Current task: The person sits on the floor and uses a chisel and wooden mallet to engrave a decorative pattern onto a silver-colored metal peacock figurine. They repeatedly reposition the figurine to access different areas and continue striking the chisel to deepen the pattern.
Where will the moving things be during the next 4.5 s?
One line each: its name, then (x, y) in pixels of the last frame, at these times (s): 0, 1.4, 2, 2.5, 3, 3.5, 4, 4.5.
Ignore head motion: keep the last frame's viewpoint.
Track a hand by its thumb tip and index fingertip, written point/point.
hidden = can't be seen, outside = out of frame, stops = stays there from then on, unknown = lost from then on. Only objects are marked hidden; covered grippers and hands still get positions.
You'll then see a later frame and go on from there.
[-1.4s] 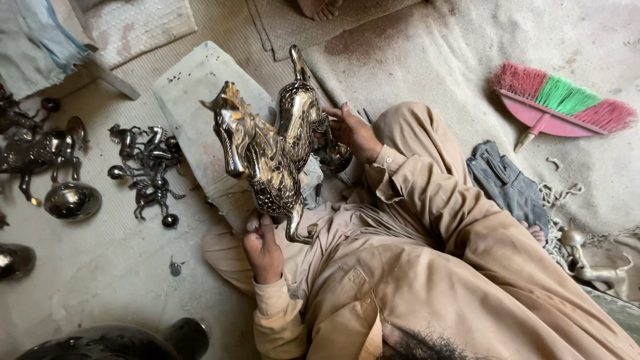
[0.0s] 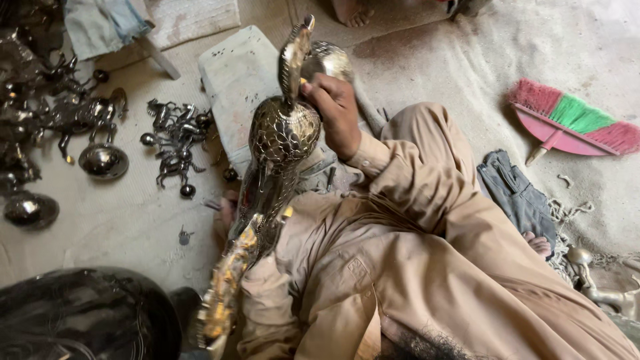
silver metal horse figurine on a ball base: (275, 170) (281, 179) (279, 160) (288, 203) (295, 210) (298, 198) stops
metal chisel with red band: (213, 205) (195, 203) (331, 188) (182, 85) (233, 92) (211, 94) (256, 98) (285, 105)
left hand: (236, 204)/(251, 200) (209, 185)/(210, 194) (327, 174)/(317, 177) (221, 65)/(218, 63) (238, 90)/(235, 83) (235, 97)/(209, 86) (273, 103)/(256, 87) (297, 109)/(289, 92)
right hand: (310, 83)/(311, 101) (335, 130)/(331, 119) (291, 188)/(290, 166) (294, 198)/(288, 172) (327, 162)/(320, 153) (308, 140)/(284, 125) (396, 84)/(397, 67) (460, 140)/(464, 132)

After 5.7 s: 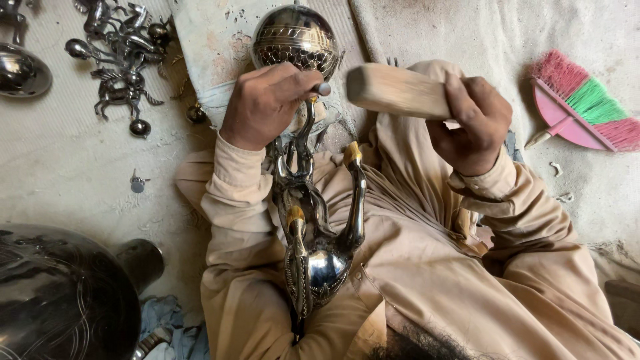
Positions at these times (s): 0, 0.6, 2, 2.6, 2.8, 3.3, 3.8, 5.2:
metal chisel with red band: (314, 90) (318, 106) (304, 78) (303, 83) (303, 85) (304, 93) (305, 100) (330, 77)
wooden stick mallet: (420, 95) (408, 109) (415, 86) (419, 100) (419, 95) (434, 101) (417, 110) (427, 81)
left hand: (313, 83)/(323, 71) (308, 95)/(328, 89) (313, 79)/(311, 58) (308, 82)/(310, 66) (305, 83)/(311, 66) (303, 84)/(309, 72) (305, 88)/(308, 80) (328, 78)/(349, 60)
right hand: (431, 98)/(435, 77) (421, 97)/(425, 89) (453, 86)/(442, 69) (447, 89)/(436, 76) (453, 86)/(440, 75) (441, 95)/(431, 82) (430, 101)/(419, 88) (446, 97)/(464, 67)

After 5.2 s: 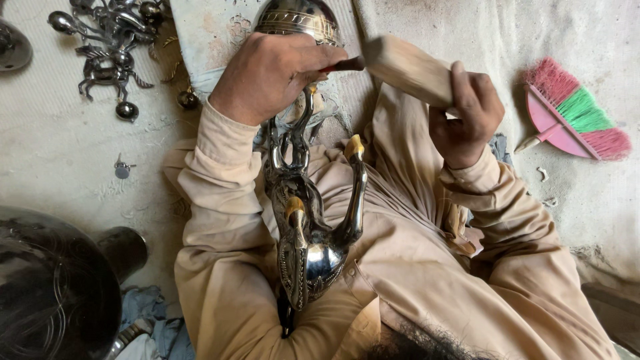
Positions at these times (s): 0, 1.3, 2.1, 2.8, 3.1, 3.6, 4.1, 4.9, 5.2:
silver metal horse figurine on a ball base: (298, 190) (298, 190) (298, 190) (298, 190) (298, 190) (302, 186) (289, 191) (325, 173) (339, 171)
metal chisel with red band: (328, 68) (319, 74) (317, 80) (315, 85) (300, 89) (251, 210) (124, 70) (164, 168) (200, 44)
wooden stick mallet: (425, 78) (412, 95) (421, 97) (418, 99) (408, 100) (410, 202) (368, 97) (397, 56) (446, 73)
left hand: (326, 69)/(349, 51) (322, 73)/(336, 60) (316, 76)/(329, 64) (312, 79)/(324, 69) (308, 82)/(309, 73) (272, 211)/(286, 204) (166, 85)/(181, 67) (186, 163)/(190, 131) (216, 44)/(211, 36)
right hand: (443, 96)/(463, 64) (436, 94)/(450, 76) (436, 90)/(448, 73) (434, 94)/(442, 84) (433, 103)/(450, 88) (383, 249)/(373, 177) (322, 167)/(313, 105) (349, 161)/(339, 108) (396, 152)/(394, 96)

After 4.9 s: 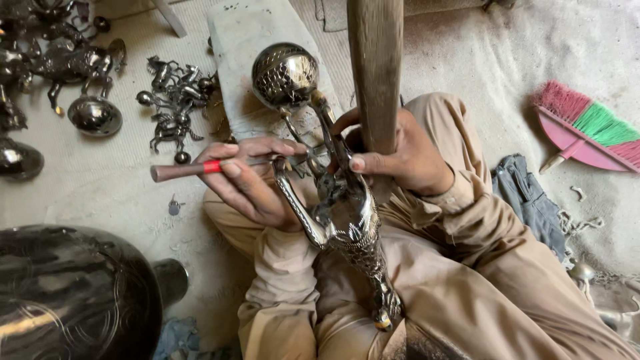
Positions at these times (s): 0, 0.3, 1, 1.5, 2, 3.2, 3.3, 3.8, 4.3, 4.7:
metal chisel with red band: (212, 167) (240, 94) (296, 55) (298, 59) (300, 60) (303, 62) (304, 62) (302, 66) stops
wooden stick mallet: (378, 85) (422, 95) (376, 60) (392, 47) (407, 42) (399, 48) (406, 46) (403, 55) (402, 48) (404, 54)
left hand: (227, 163)/(231, 142) (251, 93)/(248, 90) (309, 65)/(294, 30) (314, 69)/(306, 38) (316, 71)/(302, 43) (314, 73)/(307, 44) (313, 74)/(309, 45) (314, 74)/(306, 48) (314, 77)/(308, 48) (310, 78)/(305, 48)
right hand: (351, 167)/(341, 129) (392, 160)/(385, 119) (397, 103)/(395, 55) (417, 72)/(411, 28) (435, 58)/(412, 29) (446, 63)/(415, 28) (447, 62)/(416, 27) (447, 59)/(418, 27) (442, 61)/(415, 34) (444, 56)/(418, 30)

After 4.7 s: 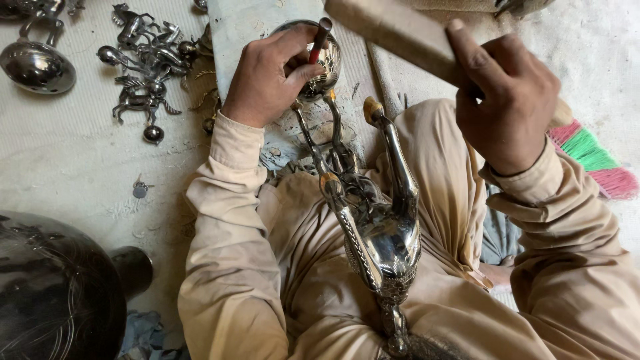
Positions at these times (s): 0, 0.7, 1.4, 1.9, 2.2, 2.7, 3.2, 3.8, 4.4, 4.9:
metal chisel with red band: (314, 55) (310, 59) (303, 58) (300, 58) (296, 61) (294, 65) (291, 69) (286, 70) stops
wooden stick mallet: (438, 56) (436, 56) (426, 44) (437, 54) (415, 47) (433, 56) (408, 49) (403, 52) (402, 58) (416, 52)
left hand: (324, 67)/(324, 31) (320, 69)/(321, 36) (318, 69)/(310, 40) (312, 71)/(305, 46) (311, 73)/(305, 49) (307, 74)/(301, 56) (304, 77)/(297, 63) (300, 77)/(290, 68) stops
right hand: (480, 65)/(464, 31) (478, 70)/(459, 34) (470, 60)/(453, 26) (466, 51)/(447, 24) (457, 57)/(441, 32) (455, 50)/(435, 26) (456, 58)/(435, 28) (444, 53)/(421, 28) (444, 58)/(416, 33) (446, 47)/(409, 30)

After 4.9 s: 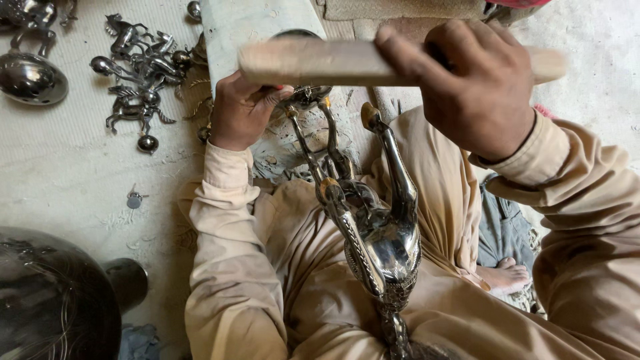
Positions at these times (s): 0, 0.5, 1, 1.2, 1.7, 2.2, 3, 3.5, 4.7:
metal chisel with red band: (279, 88) (277, 85) (278, 88) (279, 87) (282, 83) (302, 77) hidden hidden (274, 88)
wooden stick mallet: (400, 64) (403, 63) (394, 66) (407, 69) (400, 65) (412, 66) (379, 62) (381, 64) (377, 50)
left hand: (290, 93)/(283, 82) (291, 92)/(282, 81) (292, 93)/(283, 82) (289, 91)/(284, 77) (296, 86)/(282, 75) (313, 85)/(310, 69) (289, 90)/(279, 81) stops
right hand: (428, 60)/(393, 44) (416, 60)/(381, 37) (417, 64)/(383, 44) (420, 66)/(384, 50) (424, 62)/(396, 34) (440, 73)/(426, 45) (401, 61)/(348, 34) (403, 54)/(360, 34) (414, 45)/(375, 31)

